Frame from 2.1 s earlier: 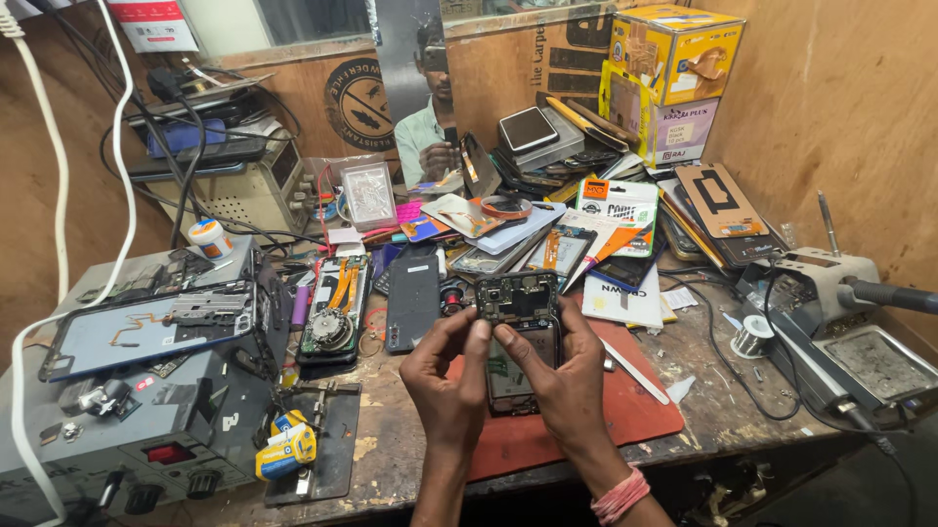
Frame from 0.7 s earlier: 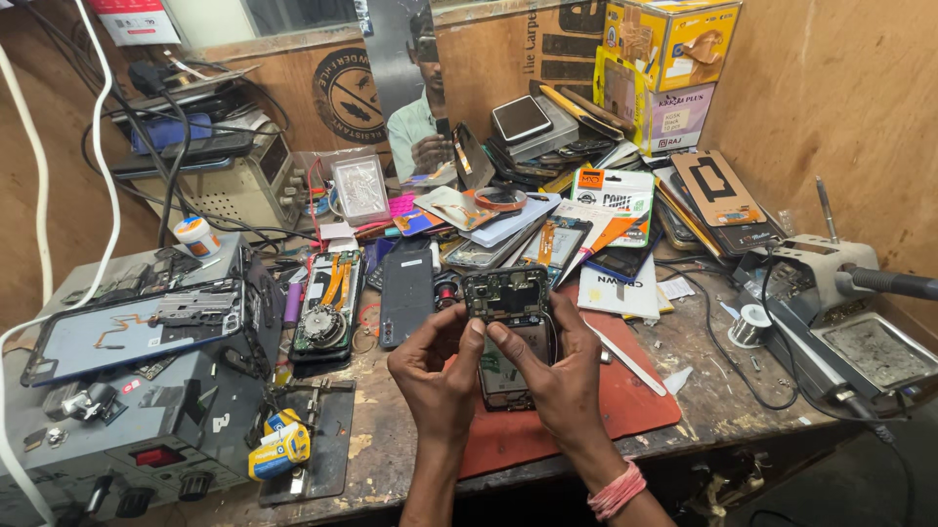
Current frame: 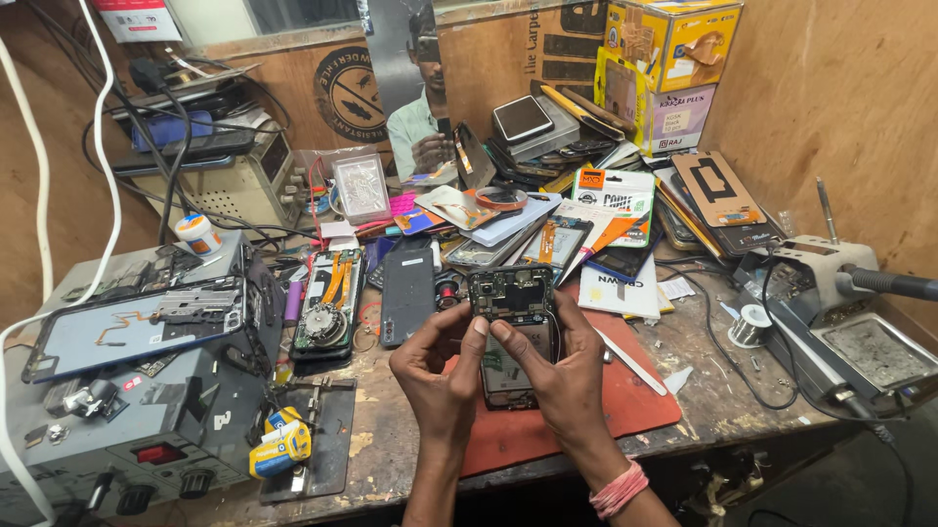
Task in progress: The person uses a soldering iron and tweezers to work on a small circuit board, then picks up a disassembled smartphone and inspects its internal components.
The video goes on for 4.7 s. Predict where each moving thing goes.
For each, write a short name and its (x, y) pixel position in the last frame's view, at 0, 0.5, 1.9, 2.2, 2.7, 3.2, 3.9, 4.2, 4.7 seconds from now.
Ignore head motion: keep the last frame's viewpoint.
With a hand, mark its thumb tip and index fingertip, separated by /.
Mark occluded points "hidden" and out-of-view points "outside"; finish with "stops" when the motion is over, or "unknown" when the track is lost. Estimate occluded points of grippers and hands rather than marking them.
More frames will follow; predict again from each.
disassembled smartphone with exposed battery and circuit board: (514, 337) (516, 335) (509, 333) (522, 323) (538, 313) (526, 321) (516, 326) stops
left hand: (480, 323)/(474, 307) (477, 322)/(473, 303) (463, 305)/(468, 300) (505, 319)/(488, 313) (499, 312)/(494, 310) (478, 309)/(474, 311) (516, 321)/(478, 297) (522, 309)/(506, 296) (526, 298)/(510, 297)
right hand: (497, 329)/(507, 300) (503, 325)/(511, 294) (544, 314)/(525, 306) (558, 314)/(539, 302) (593, 295)/(543, 283) (576, 299)/(532, 288) (558, 304)/(511, 301) (551, 303)/(516, 302) (545, 305)/(508, 301)

